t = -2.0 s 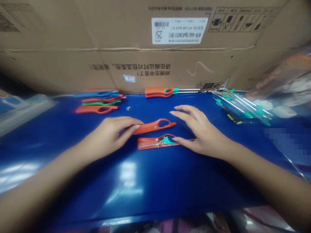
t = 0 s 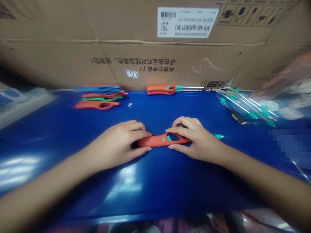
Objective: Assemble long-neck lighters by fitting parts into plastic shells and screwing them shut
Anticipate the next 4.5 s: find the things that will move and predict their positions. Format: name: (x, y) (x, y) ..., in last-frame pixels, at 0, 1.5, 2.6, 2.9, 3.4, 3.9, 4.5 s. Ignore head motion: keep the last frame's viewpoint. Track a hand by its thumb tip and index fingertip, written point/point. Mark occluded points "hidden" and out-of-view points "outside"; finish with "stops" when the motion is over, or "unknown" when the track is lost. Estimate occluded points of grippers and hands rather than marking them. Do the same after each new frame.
orange long-neck lighter: (164, 142) (164, 141) (166, 136) (167, 139) (165, 144) (165, 134) (164, 128)
orange plastic shell half: (160, 139) (160, 139) (161, 135) (163, 137) (161, 144) (160, 136) (159, 129)
left hand: (148, 147)/(151, 141) (149, 146)/(150, 139) (158, 136)/(151, 145) (161, 135)/(163, 140) (161, 151)/(170, 144) (154, 144)/(162, 134) (148, 136)/(154, 130)
right hand: (171, 145)/(167, 134) (171, 145)/(165, 133) (177, 139)/(172, 129) (173, 144)/(167, 134) (173, 148)/(167, 144) (181, 135)/(178, 133) (179, 129)/(177, 127)

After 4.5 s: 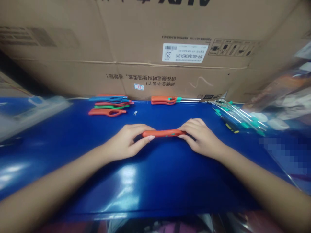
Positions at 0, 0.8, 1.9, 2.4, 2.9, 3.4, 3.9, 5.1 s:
orange long-neck lighter: (166, 133) (157, 126) (161, 142) (162, 142) (166, 133) (165, 135) (169, 136) (170, 141)
orange plastic shell half: (162, 134) (152, 127) hidden hidden hidden hidden hidden hidden
black and yellow screwdriver: (229, 125) (229, 125) (229, 125) (229, 125) (229, 125) (229, 125) hidden (156, 120)
left hand: (153, 139)/(158, 134) (145, 132)/(150, 126) (161, 148)/(152, 157) (160, 148)/(158, 149) (156, 137)/(153, 138) (156, 143)/(150, 143) (154, 140)/(156, 135) (158, 152)/(158, 138)
right hand: (180, 135)/(177, 134) (191, 122)/(191, 120) (180, 141)/(176, 141) (177, 141)/(175, 142) (184, 134)/(181, 134) (184, 135)/(181, 133) (193, 125)/(196, 120) (157, 120)/(160, 125)

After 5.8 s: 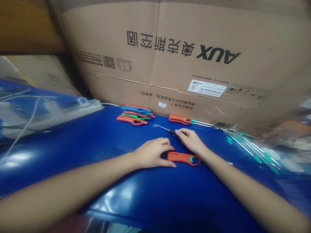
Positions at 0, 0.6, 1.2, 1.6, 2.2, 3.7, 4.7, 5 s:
black and yellow screwdriver: (172, 132) (174, 132) (176, 131) (178, 130) (180, 129) (203, 140) (212, 153) (215, 150)
small silver screw: hidden hidden hidden (157, 122) (159, 121) (173, 147) (173, 154) (179, 159)
left hand: (175, 166)/(174, 151) (157, 128)/(157, 124) (156, 126)/(154, 126) (156, 127)/(154, 127) (154, 122)/(156, 120) (175, 151)/(177, 149) (174, 154)/(173, 155) (179, 160)/(179, 160)
right hand: (174, 130)/(174, 136) (176, 130)/(175, 137) (177, 130)/(177, 137) (179, 128)/(179, 136) (182, 127)/(180, 135) (211, 131)/(206, 137) (204, 157)/(209, 153) (204, 157)/(221, 136)

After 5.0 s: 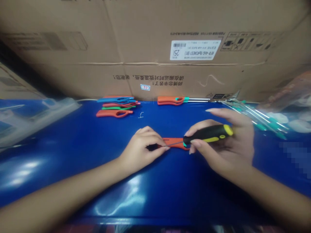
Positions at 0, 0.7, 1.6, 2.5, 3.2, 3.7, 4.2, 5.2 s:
orange long-neck lighter: (178, 143) (188, 149) (196, 153) (197, 152) (200, 150) stops
black and yellow screwdriver: (199, 137) (207, 122) (209, 135) (214, 134) (218, 133) (226, 123) (226, 117) (222, 120)
small silver screw: (170, 147) (177, 146) (183, 153) (182, 155) (185, 170) (186, 162) (176, 141) (181, 146)
left hand: (169, 148)/(168, 148) (174, 162)/(179, 141) (184, 166)/(188, 152) (182, 158)/(184, 157) (182, 172)/(186, 168) (184, 161)/(185, 163) (177, 141)/(174, 143) (180, 150)/(179, 148)
right hand: (192, 143)/(209, 113) (199, 127)/(220, 94) (198, 143)/(220, 116) (201, 145)/(224, 114) (204, 139)/(228, 113) (216, 125)/(245, 99) (222, 118)/(255, 95) (215, 124)/(243, 97)

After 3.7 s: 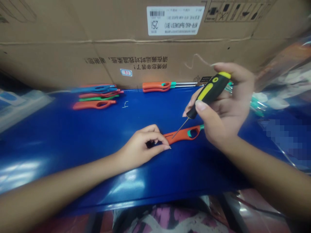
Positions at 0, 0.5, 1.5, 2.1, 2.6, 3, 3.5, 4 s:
black and yellow screwdriver: (202, 102) (202, 96) (198, 99) (190, 109) (183, 114) (183, 114) (180, 116) (175, 115)
small silver screw: (170, 147) (159, 127) (161, 131) (165, 137) stops
left hand: (169, 146)/(169, 148) (160, 127)/(158, 130) (164, 136)/(163, 135) (166, 141)/(167, 139) (168, 149)/(170, 132) (168, 147)/(172, 133) stops
right hand: (193, 105)/(218, 70) (198, 97)/(230, 66) (192, 104)/(219, 70) (175, 125)/(203, 81) (173, 128)/(185, 92) (173, 129)/(182, 94) (171, 129)/(182, 93) (173, 128)/(175, 94)

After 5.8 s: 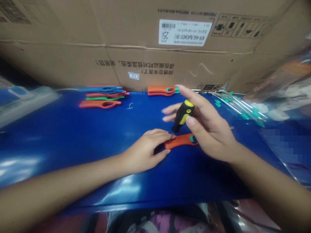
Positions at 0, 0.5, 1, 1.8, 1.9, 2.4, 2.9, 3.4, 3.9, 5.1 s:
black and yellow screwdriver: (182, 118) (182, 124) (179, 128) (177, 127) (176, 124) (176, 136) (178, 123) (179, 120) (177, 125) (175, 126)
left hand: (170, 150)/(179, 139) (169, 150)/(176, 144) (170, 149)/(177, 143) (170, 150)/(177, 144) (170, 150)/(177, 144) (170, 149)/(175, 148) (169, 150)/(175, 145) (170, 151)/(178, 143) (169, 150)/(177, 143) (169, 150)/(176, 145)
right hand: (185, 124)/(176, 93) (175, 134)/(173, 110) (181, 130)/(171, 115) (183, 128)/(169, 113) (182, 129)/(167, 109) (170, 143)/(162, 125) (175, 134)/(167, 111) (180, 130)/(175, 104) (186, 128)/(168, 108) (183, 127)/(164, 113)

